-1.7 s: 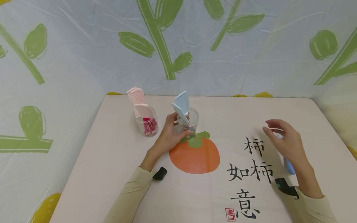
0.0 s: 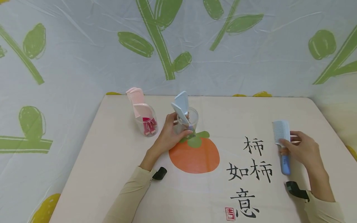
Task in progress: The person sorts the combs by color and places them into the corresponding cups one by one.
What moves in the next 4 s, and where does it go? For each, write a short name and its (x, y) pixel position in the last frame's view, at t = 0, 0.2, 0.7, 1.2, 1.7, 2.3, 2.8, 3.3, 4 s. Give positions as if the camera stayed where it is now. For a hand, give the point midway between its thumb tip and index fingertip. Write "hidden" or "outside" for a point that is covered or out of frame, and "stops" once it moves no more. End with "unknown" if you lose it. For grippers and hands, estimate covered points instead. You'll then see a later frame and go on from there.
light blue comb with a bear on its handle: (283, 146) (282, 144) (282, 136) (277, 125) (268, 116) (257, 108) (251, 99) (244, 89) (215, 94)
right hand: (293, 137) (291, 135) (293, 128) (289, 121) (279, 112) (266, 106) (259, 98) (251, 89) (222, 95)

